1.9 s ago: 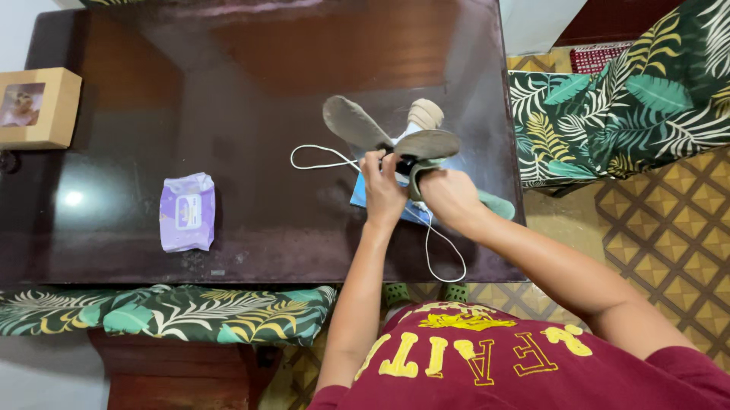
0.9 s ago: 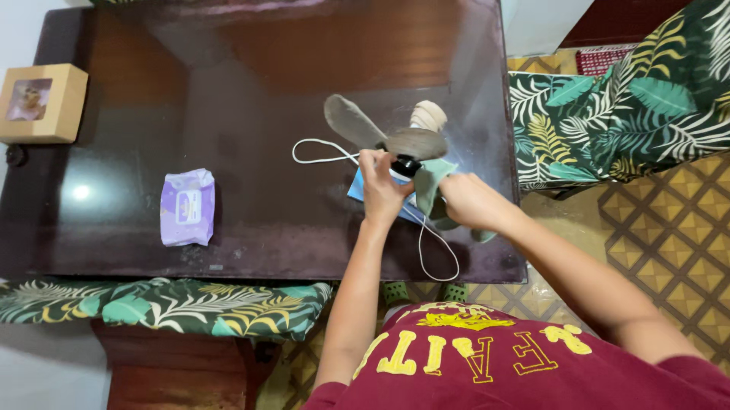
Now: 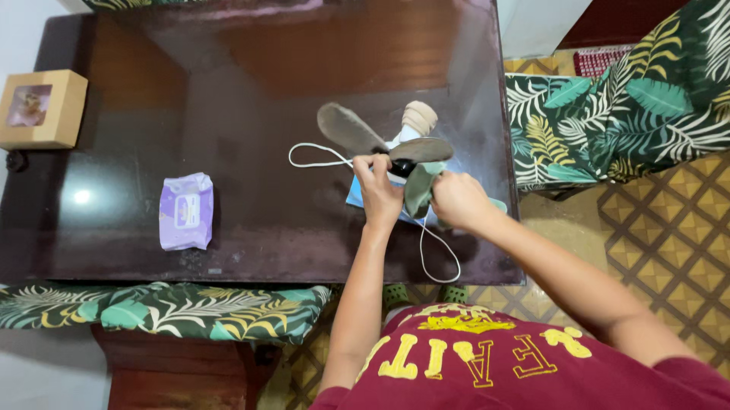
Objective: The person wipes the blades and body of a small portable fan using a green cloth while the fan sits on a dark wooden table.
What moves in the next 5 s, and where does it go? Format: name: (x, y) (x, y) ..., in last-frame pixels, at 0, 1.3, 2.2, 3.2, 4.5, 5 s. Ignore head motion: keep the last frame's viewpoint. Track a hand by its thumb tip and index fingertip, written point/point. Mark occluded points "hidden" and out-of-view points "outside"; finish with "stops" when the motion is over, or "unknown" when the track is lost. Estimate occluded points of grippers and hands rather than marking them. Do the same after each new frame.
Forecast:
small portable fan with blue base: (401, 166) (396, 165) (394, 163) (387, 158) (394, 166) (400, 164)
green cloth: (424, 187) (448, 198) (498, 188) (442, 150) (405, 138) (462, 99)
left hand: (401, 177)/(388, 162) (410, 173)/(378, 162) (408, 168)/(376, 161) (397, 167)/(377, 161) (416, 164)/(389, 168) (413, 162)/(388, 167)
right hand: (438, 197)/(441, 194) (446, 193)/(443, 183) (512, 178)/(501, 163) (411, 167)/(398, 147) (427, 127)/(411, 105) (484, 79)/(485, 77)

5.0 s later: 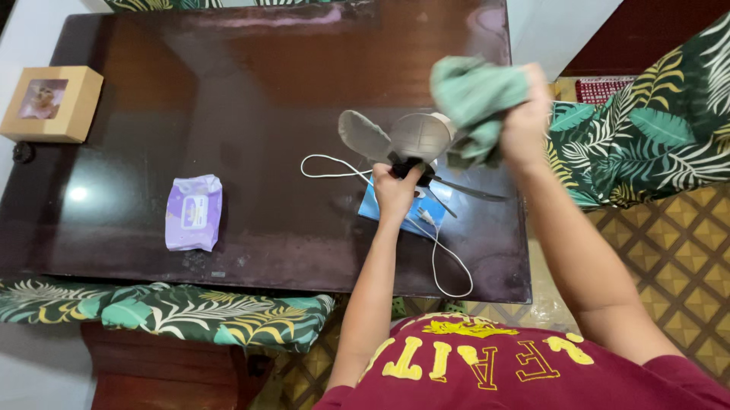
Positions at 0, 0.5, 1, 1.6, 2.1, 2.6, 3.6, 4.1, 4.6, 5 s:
small portable fan with blue base: (408, 167) (402, 170) (407, 174) (406, 168) (407, 166) (404, 165) (401, 175) (409, 178) stops
green cloth: (477, 105) (405, 140) (418, 156) (414, 151) (476, 157) (456, 165) (451, 165) (456, 192) (446, 176) (467, 183)
left hand: (423, 166)/(397, 170) (419, 166)/(396, 167) (425, 166)/(409, 162) (422, 165)/(408, 158) (420, 161)/(395, 164) (421, 164)/(394, 164) (420, 184)/(387, 164) (424, 186)/(392, 167) (409, 178)/(396, 176) (409, 183)/(395, 173)
right hand: (500, 87)/(501, 84) (463, 108)/(422, 118) (452, 131)/(423, 149) (427, 164)/(421, 146) (486, 142)/(469, 141) (459, 175)/(447, 163) (458, 167)/(450, 156) (460, 189)/(455, 175) (447, 193)/(441, 184) (472, 183)/(465, 173)

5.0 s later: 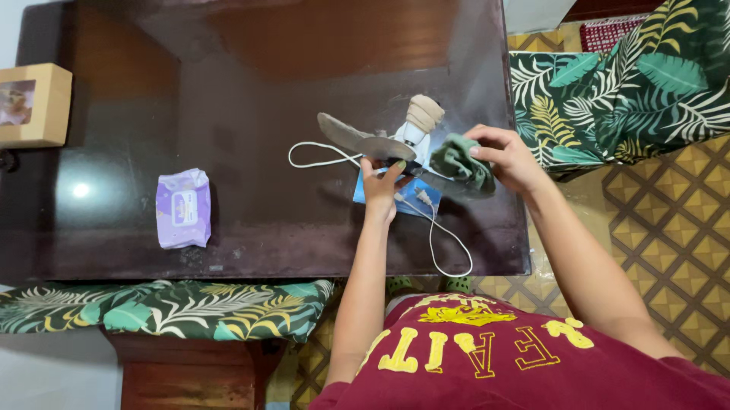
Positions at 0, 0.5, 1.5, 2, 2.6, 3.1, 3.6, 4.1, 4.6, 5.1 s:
small portable fan with blue base: (400, 164) (404, 162) (405, 163) (407, 166) (407, 167) (410, 143) stops
green cloth: (461, 161) (447, 186) (514, 190) (514, 174) (452, 140) (458, 141) (481, 163) (459, 214) (418, 233) (441, 233)
left hand: (402, 164)/(387, 155) (405, 164)/(384, 151) (417, 175)/(387, 151) (418, 176)/(383, 151) (396, 161)/(394, 154) (416, 136)/(398, 149) (391, 168)/(394, 171) (446, 212)/(442, 196) (394, 225)/(378, 205) (427, 196)/(426, 193)
right hand: (466, 160)/(458, 150) (452, 197)/(441, 186) (513, 163)/(507, 163) (529, 159)/(519, 148) (427, 104)/(436, 115) (439, 104)/(430, 103) (477, 141)/(482, 130) (470, 191)/(459, 202) (445, 216)/(430, 217) (436, 216)/(418, 219)

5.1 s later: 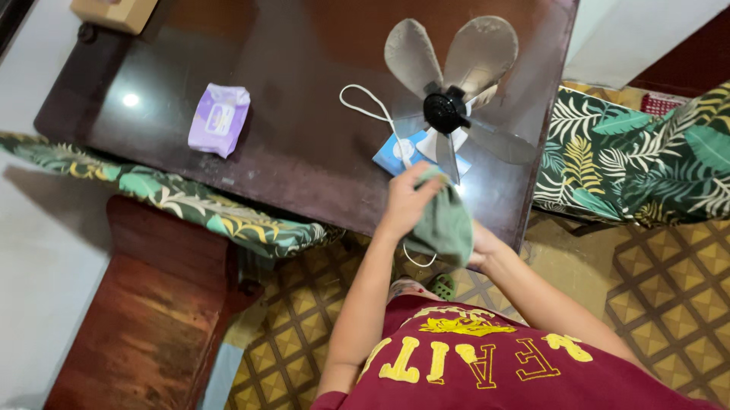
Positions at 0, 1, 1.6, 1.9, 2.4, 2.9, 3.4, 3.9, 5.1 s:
small portable fan with blue base: (445, 110) (441, 121) (440, 118) (440, 119) (443, 121) (445, 124) (449, 123) (463, 120) (463, 120)
green cloth: (440, 222) (554, 115) (478, 145) (476, 145) (501, 144) (521, 114) (556, 81) (645, 199) outside
left hand: (439, 178)/(440, 176) (459, 132)/(433, 103) (450, 134)/(440, 104) (451, 135)/(439, 105) (454, 137)/(447, 107) (454, 139)/(450, 105) (458, 140)/(455, 105) (569, 166)/(587, 132) (638, 370)/(679, 374)
right hand: (442, 208)/(425, 206) (536, 115)/(539, 88) (460, 135)/(466, 129) (461, 133)/(465, 122) (488, 128)/(493, 120) (511, 101)/(524, 86) (559, 58)/(557, 45) (664, 177)/(692, 148) outside

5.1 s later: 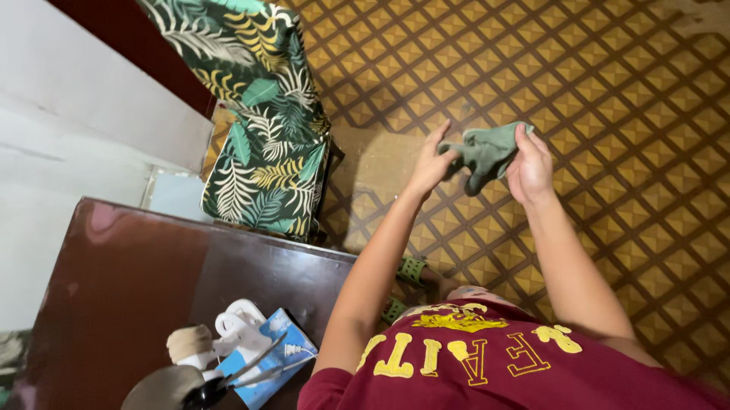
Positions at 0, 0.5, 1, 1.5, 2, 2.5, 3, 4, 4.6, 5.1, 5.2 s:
small portable fan with blue base: (214, 385) (214, 385) (214, 385) (214, 385) (214, 385) (214, 385) (214, 385) (251, 366) (247, 372) (245, 366) (247, 365)
green cloth: (485, 154) (477, 160) (455, 184) (443, 170) (437, 167) (436, 186) (428, 182) (275, 267) (283, 331) (286, 312) (285, 312)
left hand: (450, 151)/(447, 124) (474, 152)/(478, 146) (442, 150)/(451, 149) (442, 153)/(437, 142) (438, 174)/(437, 148) (432, 170)/(428, 149) (397, 162)/(381, 166) (263, 341)/(226, 386) (271, 358)/(240, 365) (264, 362)/(241, 357) (264, 361)/(239, 356)
right hand: (525, 125)/(507, 126) (487, 147)/(510, 129) (497, 143)/(490, 153) (468, 167)/(464, 164) (463, 162)/(472, 143) (458, 172)/(443, 171) (428, 161)/(412, 167) (273, 266)/(260, 260) (289, 340)/(274, 327) (280, 335)/(281, 331) (280, 334)/(281, 331)

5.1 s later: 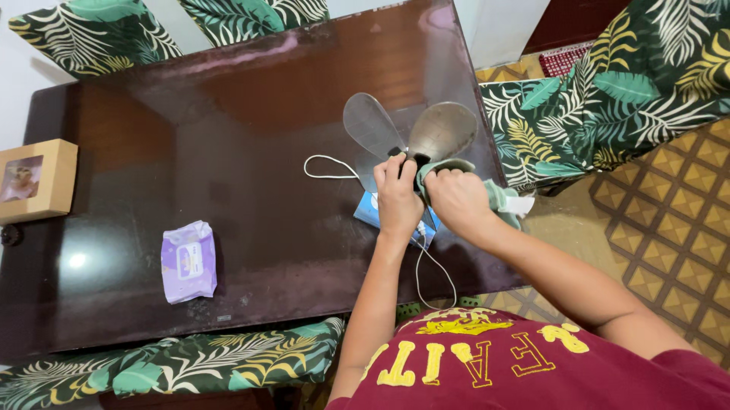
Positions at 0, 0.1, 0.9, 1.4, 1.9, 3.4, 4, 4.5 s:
small portable fan with blue base: (415, 169) (418, 170) (412, 169) (412, 171) (410, 166) (437, 166) (437, 166) (404, 166)
green cloth: (462, 182) (464, 181) (467, 183) (475, 167) (481, 168) (638, 218) (551, 174) (466, 154)
left hand: (412, 183)/(415, 161) (414, 183)/(417, 159) (425, 183)/(403, 159) (446, 172)/(437, 151) (450, 153)/(448, 154) (649, 252)/(632, 244) (522, 176)/(530, 161) (437, 147)/(439, 142)
right hand: (437, 187)/(439, 186) (440, 186)/(442, 186) (477, 184)/(465, 170) (471, 165)/(469, 150) (477, 169)/(473, 152) (692, 229)/(665, 201) (581, 165)/(553, 151) (471, 154)/(459, 141)

